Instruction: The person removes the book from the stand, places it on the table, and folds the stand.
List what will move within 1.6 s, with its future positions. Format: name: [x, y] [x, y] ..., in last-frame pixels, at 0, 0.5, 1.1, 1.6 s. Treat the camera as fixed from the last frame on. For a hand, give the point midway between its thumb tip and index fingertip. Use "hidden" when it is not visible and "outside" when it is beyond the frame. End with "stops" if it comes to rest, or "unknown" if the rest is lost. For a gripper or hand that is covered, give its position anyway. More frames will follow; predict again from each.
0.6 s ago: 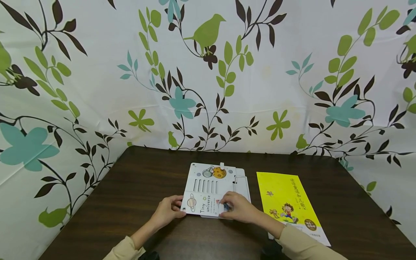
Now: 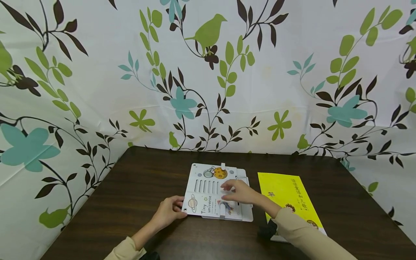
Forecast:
right hand: [220, 196] [226, 172] [222, 169] [223, 169]

